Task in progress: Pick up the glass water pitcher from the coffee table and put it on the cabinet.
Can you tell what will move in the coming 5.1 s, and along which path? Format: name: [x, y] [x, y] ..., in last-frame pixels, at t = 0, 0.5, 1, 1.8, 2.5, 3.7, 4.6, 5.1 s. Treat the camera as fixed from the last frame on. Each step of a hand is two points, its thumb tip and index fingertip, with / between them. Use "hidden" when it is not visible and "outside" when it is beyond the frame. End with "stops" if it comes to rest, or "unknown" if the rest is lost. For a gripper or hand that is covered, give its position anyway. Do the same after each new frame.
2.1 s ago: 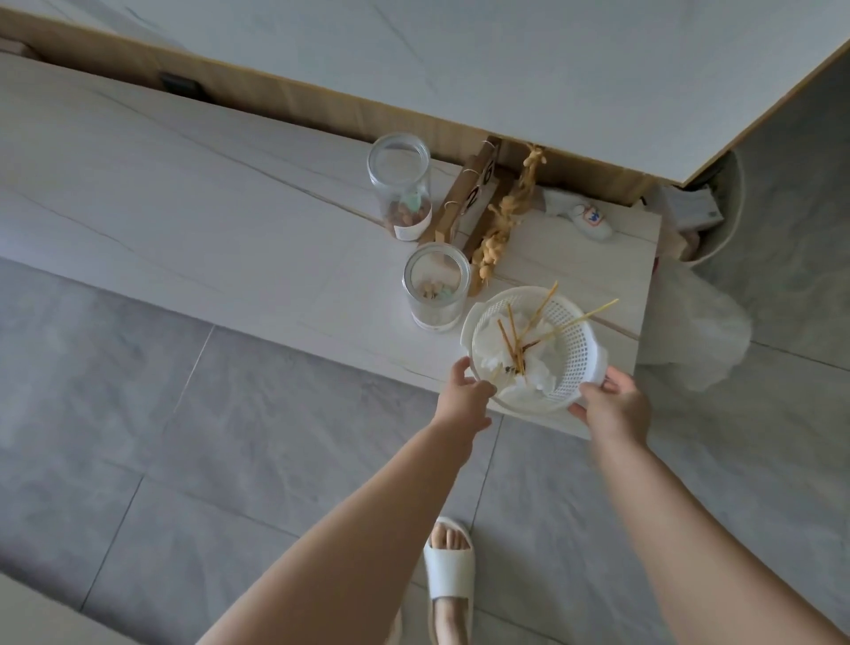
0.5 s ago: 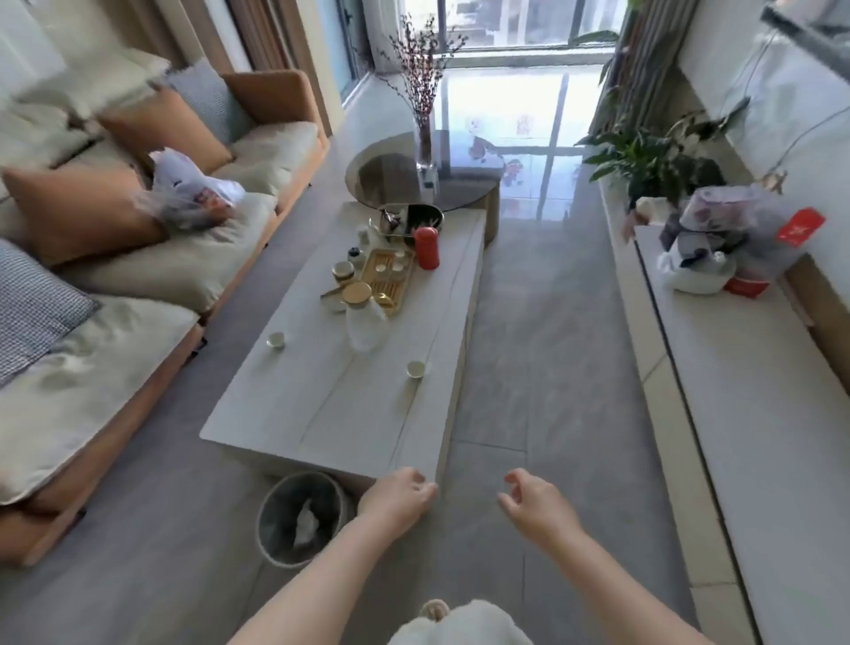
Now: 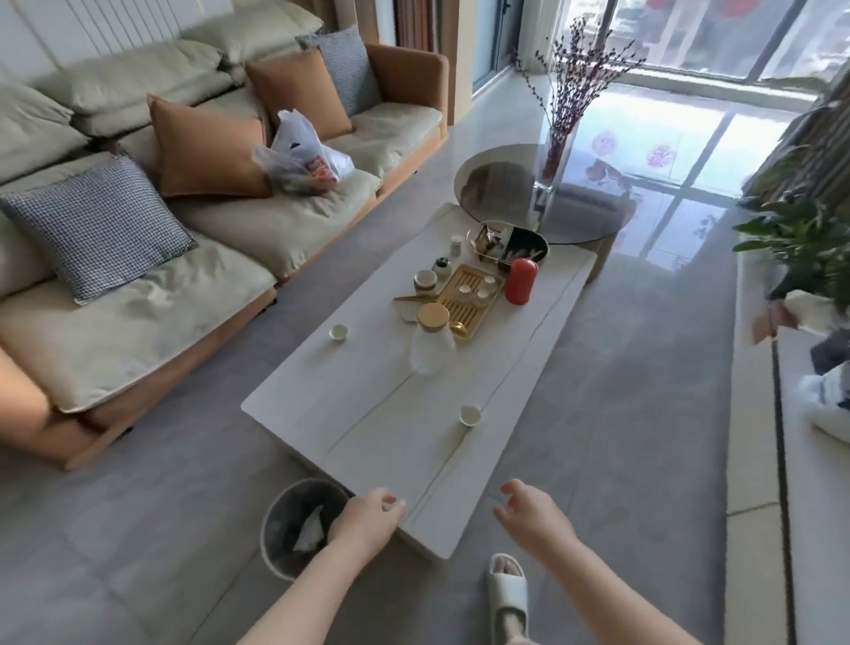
glass pitcher with bamboo lid: [433, 338] [433, 338] [433, 338] [437, 338] [528, 351] outside outside outside
left hand: [404, 496]/[397, 497] [452, 432]/[444, 438] [437, 336]/[424, 334] [429, 322]/[417, 315] [524, 327]/[516, 314] outside outside outside
right hand: [496, 500]/[501, 487] [510, 406]/[510, 397] [474, 336]/[478, 329] [458, 335]/[458, 333] [547, 360]/[548, 357] outside outside outside

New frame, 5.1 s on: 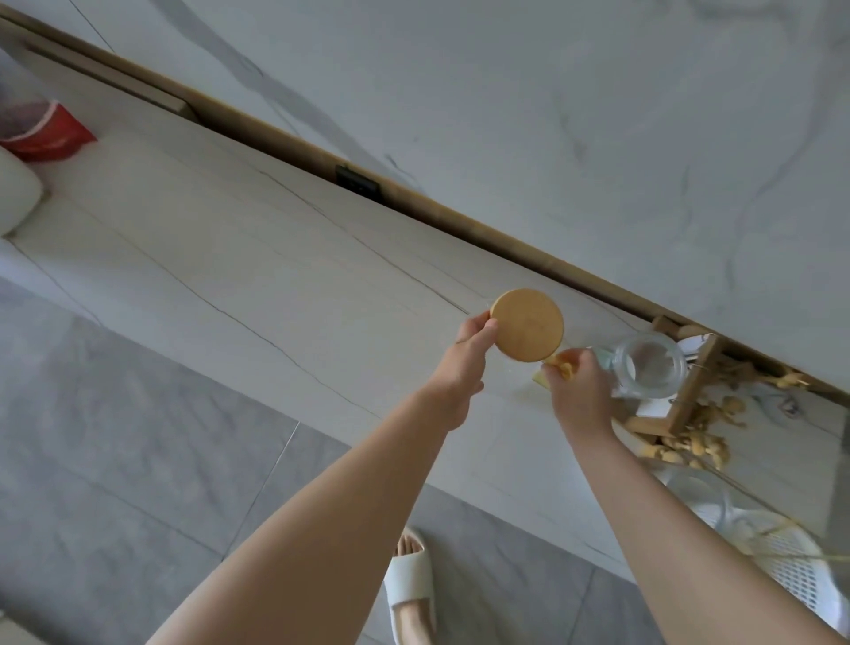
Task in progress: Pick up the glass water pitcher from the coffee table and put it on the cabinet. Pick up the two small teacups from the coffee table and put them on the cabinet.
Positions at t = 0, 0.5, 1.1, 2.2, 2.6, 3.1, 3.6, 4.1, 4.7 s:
left hand: [494, 318]/[494, 314] [448, 374]/[437, 361] outside outside outside outside outside outside outside
right hand: [546, 362]/[555, 358] [513, 399]/[549, 363] outside/[130, 622] outside outside outside outside outside outside

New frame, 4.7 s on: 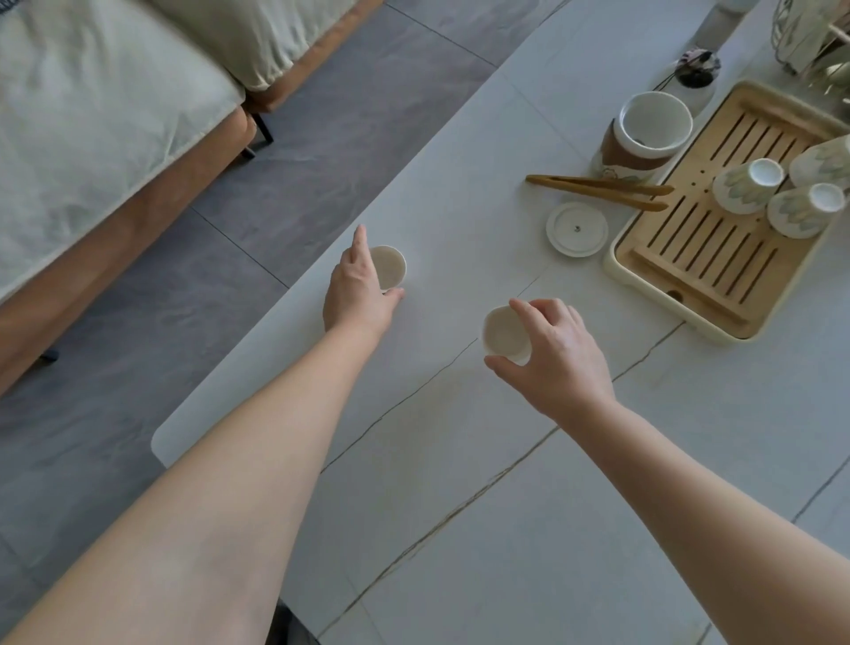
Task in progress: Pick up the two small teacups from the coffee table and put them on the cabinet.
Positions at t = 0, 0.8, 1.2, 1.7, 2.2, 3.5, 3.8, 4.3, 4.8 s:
small white teacup: [509, 335] [803, 425] outside hidden hidden outside outside outside hidden
small white teacup: [385, 267] [672, 370] outside hidden hidden outside outside outside outside
left hand: [399, 286]/[353, 223] [709, 407]/[630, 275] outside unknown
right hand: [489, 352]/[511, 295] [763, 455]/[813, 366] outside unknown

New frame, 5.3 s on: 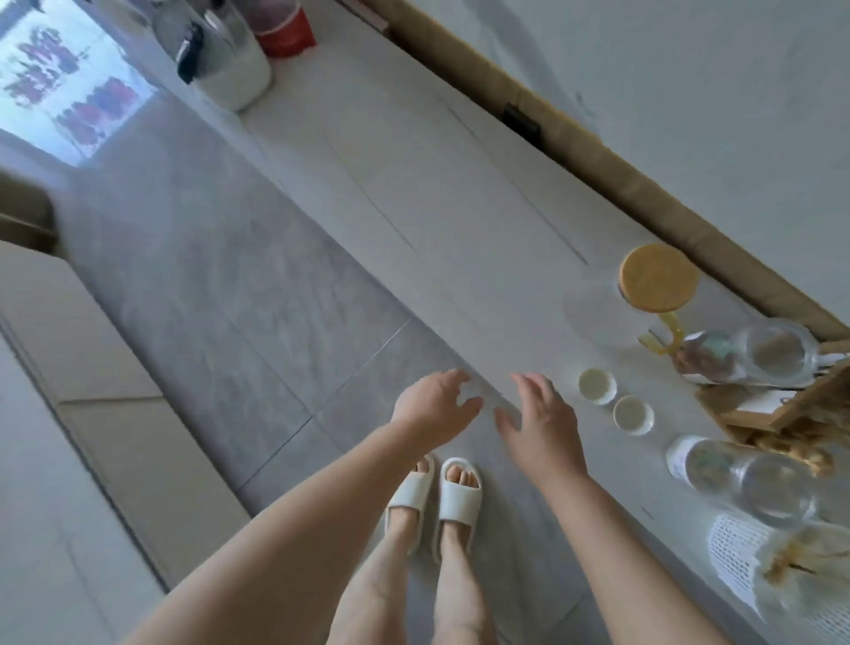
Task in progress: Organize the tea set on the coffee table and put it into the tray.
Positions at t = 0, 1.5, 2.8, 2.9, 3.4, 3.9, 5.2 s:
left hand: [480, 393]/[466, 370] outside outside outside outside outside outside
right hand: [500, 408]/[515, 373] outside outside outside outside outside outside

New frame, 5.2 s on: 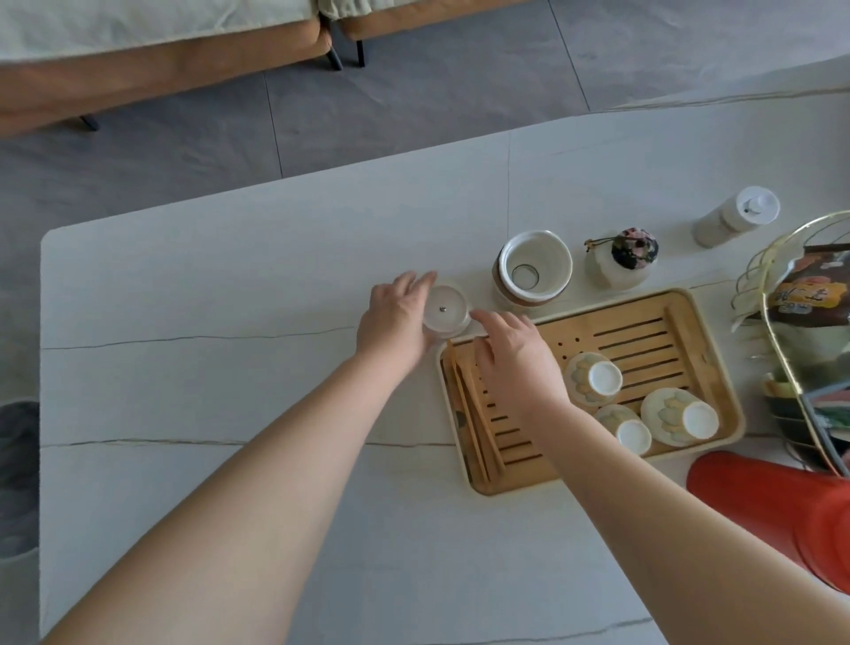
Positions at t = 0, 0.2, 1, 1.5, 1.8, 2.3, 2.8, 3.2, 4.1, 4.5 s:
round blue and white ceramic lid: [444, 309] [447, 312] [502, 228] [545, 264] [538, 263] [539, 261] [538, 262] [539, 262] [545, 348] [543, 354]
ceramic tea pot with brown band: [533, 269] [533, 269] [529, 274] [527, 278] [524, 277] [530, 273] [532, 274] [534, 273] [538, 357] [535, 362]
left hand: [435, 327]/[429, 267] [445, 331]/[452, 267] [536, 261]/[486, 188] [496, 294]/[513, 236] [498, 283]/[510, 234] [510, 274]/[516, 234] [528, 262]/[505, 226] [526, 260]/[508, 227] [528, 347]/[509, 307] [528, 352]/[507, 309]
right hand: [482, 333]/[474, 308] [481, 331]/[471, 297] [526, 210]/[509, 221] [523, 290]/[569, 209] [518, 285]/[562, 210] [518, 286]/[564, 208] [520, 291]/[561, 223] [520, 295]/[559, 230] [524, 386]/[566, 306] [523, 392]/[573, 306]

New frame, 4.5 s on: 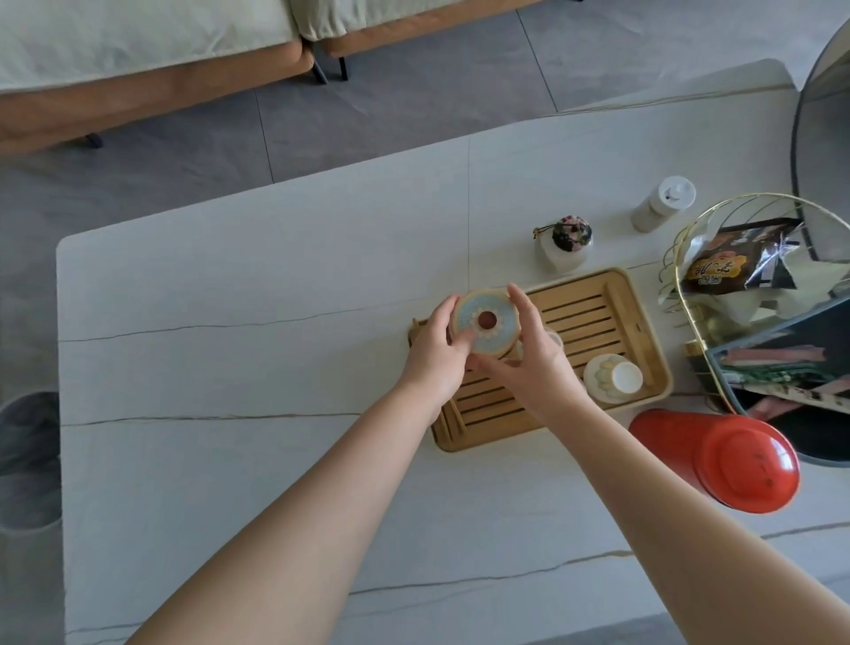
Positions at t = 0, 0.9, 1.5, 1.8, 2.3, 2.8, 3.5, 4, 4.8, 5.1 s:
small white jar with dark floral top: [567, 242] [567, 241] [591, 253] [582, 343] [515, 407] [509, 400] stops
slatted bamboo tea tray: [539, 359] [539, 359] [539, 359] [539, 359] [539, 359] [539, 359] [534, 359] [531, 360] [484, 376] [483, 377]
left hand: [473, 322]/[457, 287] [555, 221]/[555, 235] [565, 219]/[583, 229] [556, 309]/[574, 318] [491, 413]/[494, 386] [483, 399]/[491, 379] [449, 359]/[429, 347] [442, 363]/[427, 342] [381, 356]/[351, 362] [381, 345]/[351, 360]
right hand: [468, 355]/[510, 282] [561, 265]/[587, 226] [572, 280]/[610, 233] [563, 379]/[603, 316] [506, 436]/[533, 378] [511, 428]/[534, 370] [584, 332]/[611, 312] [595, 328]/[630, 306] [574, 346]/[593, 337] [571, 356]/[591, 340]

